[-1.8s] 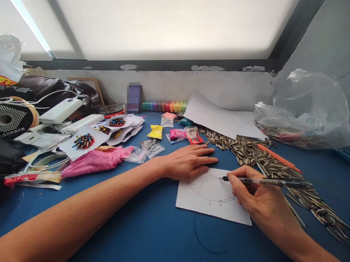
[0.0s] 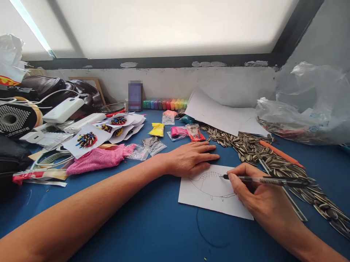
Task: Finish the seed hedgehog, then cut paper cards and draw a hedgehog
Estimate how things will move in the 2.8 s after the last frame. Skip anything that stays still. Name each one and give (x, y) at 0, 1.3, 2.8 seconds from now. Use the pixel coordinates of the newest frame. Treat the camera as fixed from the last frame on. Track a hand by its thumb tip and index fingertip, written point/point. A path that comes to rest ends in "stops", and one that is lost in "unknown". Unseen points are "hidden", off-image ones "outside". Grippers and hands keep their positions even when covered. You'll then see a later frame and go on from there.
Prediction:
black pen: (267, 180) (269, 180) (247, 186)
right hand: (229, 172)/(229, 180) (230, 172)/(231, 182) (212, 179)/(212, 185)

